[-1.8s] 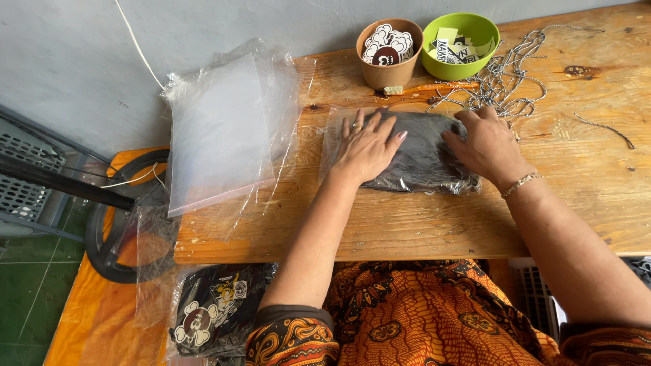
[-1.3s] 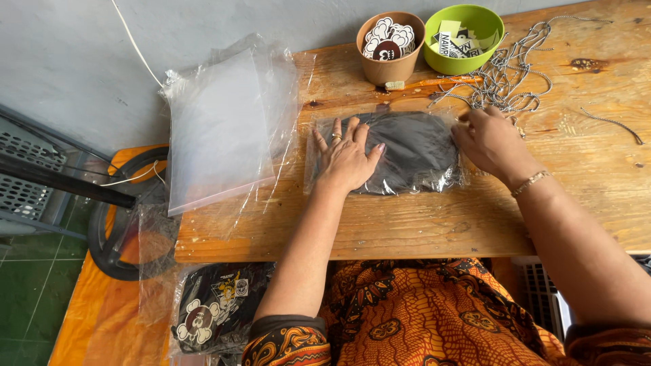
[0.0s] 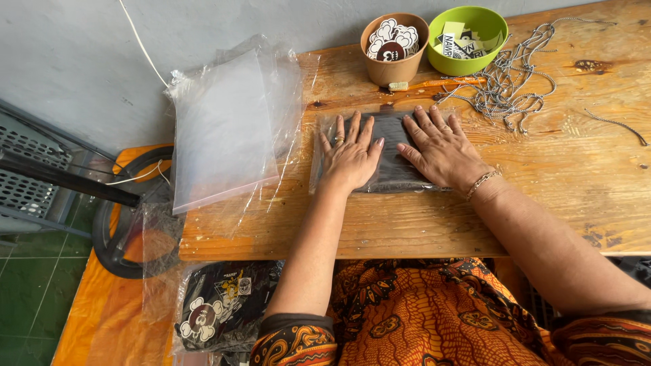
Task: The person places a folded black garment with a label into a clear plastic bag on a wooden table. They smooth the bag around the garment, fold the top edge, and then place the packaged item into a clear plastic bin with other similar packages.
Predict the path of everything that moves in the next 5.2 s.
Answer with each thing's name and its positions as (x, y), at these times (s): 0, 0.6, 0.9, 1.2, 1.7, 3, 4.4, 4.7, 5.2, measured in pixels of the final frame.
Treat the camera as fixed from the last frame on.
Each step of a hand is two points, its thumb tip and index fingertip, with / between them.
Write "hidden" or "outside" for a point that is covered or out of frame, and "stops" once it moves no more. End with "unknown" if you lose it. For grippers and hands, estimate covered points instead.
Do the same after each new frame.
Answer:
left hand: (382, 141)/(370, 120) (384, 144)/(372, 122) (383, 143)/(371, 122) (383, 145)/(371, 121) (382, 150)/(372, 123) (381, 143)/(371, 125) (351, 178)/(361, 179) (360, 201)/(366, 179) (393, 137)/(377, 118)
right hand: (395, 146)/(405, 120) (393, 153)/(405, 119) (394, 156)/(406, 119) (397, 156)/(407, 120) (353, 155)/(368, 126) (419, 142)/(418, 118) (461, 174)/(458, 181) (445, 169)/(447, 164) (400, 133)/(412, 105)

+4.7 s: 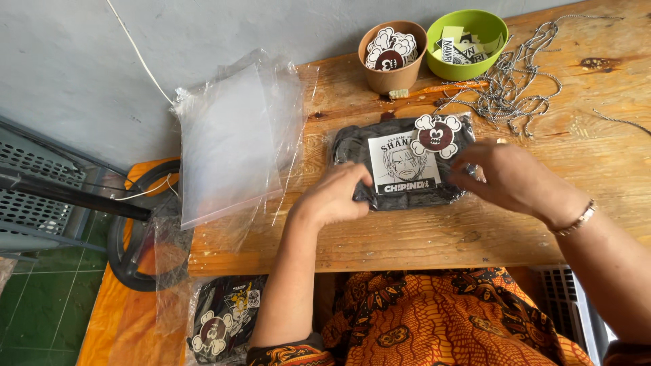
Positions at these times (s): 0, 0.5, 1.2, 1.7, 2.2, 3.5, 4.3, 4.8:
left hand: (365, 213)/(370, 190) (396, 147)/(379, 128) (397, 157)/(383, 132) (383, 150)/(368, 125) (379, 141)/(351, 115) (400, 164)/(383, 135) (389, 151)/(373, 132) (436, 148)/(418, 126)
right hand: (450, 179)/(452, 173) (403, 142)/(414, 113) (409, 158)/(416, 122) (410, 157)/(419, 120) (410, 158)/(419, 119) (424, 147)/(438, 115) (416, 156)/(429, 119) (427, 154)/(429, 120)

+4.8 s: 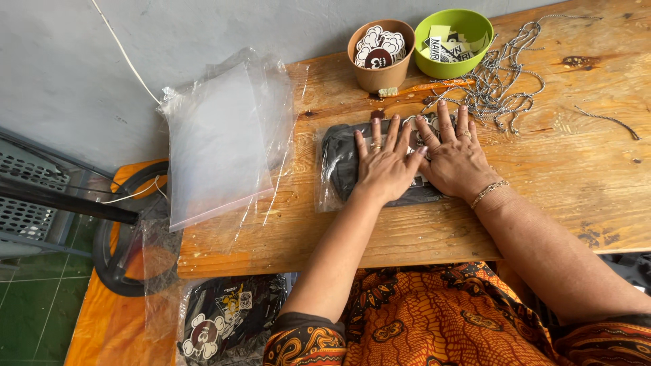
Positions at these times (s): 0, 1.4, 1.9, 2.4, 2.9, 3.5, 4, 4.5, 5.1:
black garment in clear plastic bag: (395, 163) (406, 170) (405, 169) (408, 172) (408, 171) stops
left hand: (425, 145)/(407, 123) (333, 140)/(329, 139) (329, 133)/(330, 139) (332, 130)/(327, 122) (333, 132)/(319, 118) (333, 130)/(312, 115) (330, 135)/(297, 113) (345, 125)/(326, 100) (401, 153)/(390, 130)
right hand: (417, 151)/(418, 117) (463, 116)/(467, 113) (469, 119)/(472, 117) (473, 116)/(472, 113) (474, 114)/(471, 109) (473, 110)/(470, 105) (474, 109)/(471, 103) (463, 103)/(469, 96) (392, 162)/(408, 132)

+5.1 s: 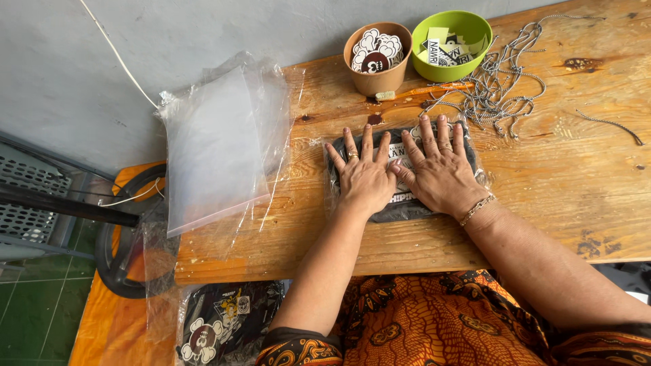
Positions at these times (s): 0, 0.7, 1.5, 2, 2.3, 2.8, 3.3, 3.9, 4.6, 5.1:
left hand: (398, 158)/(387, 134) (389, 158)/(374, 131) (392, 161)/(376, 135) (391, 164)/(376, 135) (393, 162)/(377, 135) (426, 159)/(412, 128) (392, 159)/(367, 137) (399, 158)/(377, 135) stops
right hand: (389, 167)/(405, 136) (388, 168)/(404, 133) (399, 157)/(418, 123) (386, 166)/(404, 132) (421, 169)/(438, 133) (421, 167)/(439, 125) (418, 171)/(438, 127) (406, 178)/(425, 138) (392, 170)/(412, 134) (386, 163)/(406, 128)

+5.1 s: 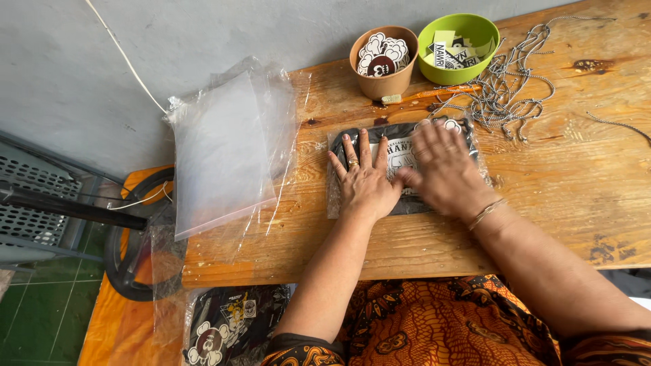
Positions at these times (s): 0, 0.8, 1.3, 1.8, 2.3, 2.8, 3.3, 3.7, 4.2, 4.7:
black garment in clear plastic bag: (403, 169) (404, 169) (408, 168) (406, 167) (404, 168) (404, 168) (405, 170) (404, 168) (407, 197) (404, 178)
left hand: (405, 166)/(383, 140) (407, 166)/(384, 140) (410, 166)/(384, 139) (408, 136)/(385, 120) (400, 158)/(381, 130) (404, 140)/(377, 119) (400, 143)/(377, 120) (399, 143)/(377, 121) (382, 163)/(365, 157) (395, 145)/(378, 136)
right hand: (393, 167)/(413, 132) (419, 150)/(445, 113) (412, 151)/(437, 117) (394, 182)/(403, 149) (391, 183)/(400, 146) (392, 177)/(405, 147) (401, 161)/(417, 127) (439, 139)/(469, 108) (442, 143)/(433, 126) (451, 123)/(465, 100)

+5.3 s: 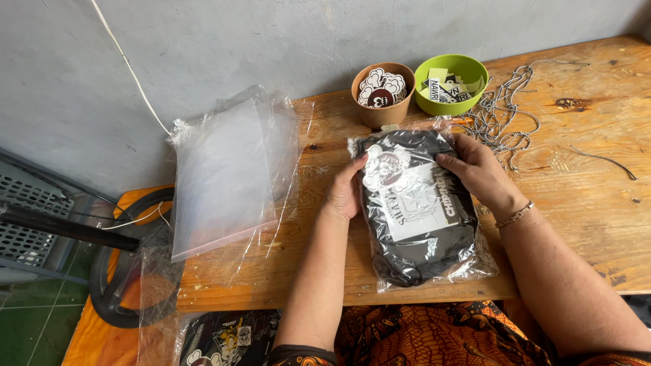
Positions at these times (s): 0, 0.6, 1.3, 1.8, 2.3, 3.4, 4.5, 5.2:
black garment in clear plastic bag: (417, 205) (419, 213) (417, 214) (418, 212) (410, 219) (416, 216) stops
left hand: (369, 155)/(376, 149) (377, 160)/(387, 158) (377, 156)/(379, 155) (356, 145)/(359, 151) (348, 144)/(348, 153) (353, 140)/(355, 150) (361, 153)/(351, 146) (408, 179)/(395, 157)
right hand: (433, 156)/(431, 145) (433, 157)/(435, 128) (447, 140)/(451, 130) (442, 143)/(449, 139) (433, 148)/(438, 144) (442, 139)/(450, 146) (445, 134)/(447, 146) (413, 178)/(414, 152)

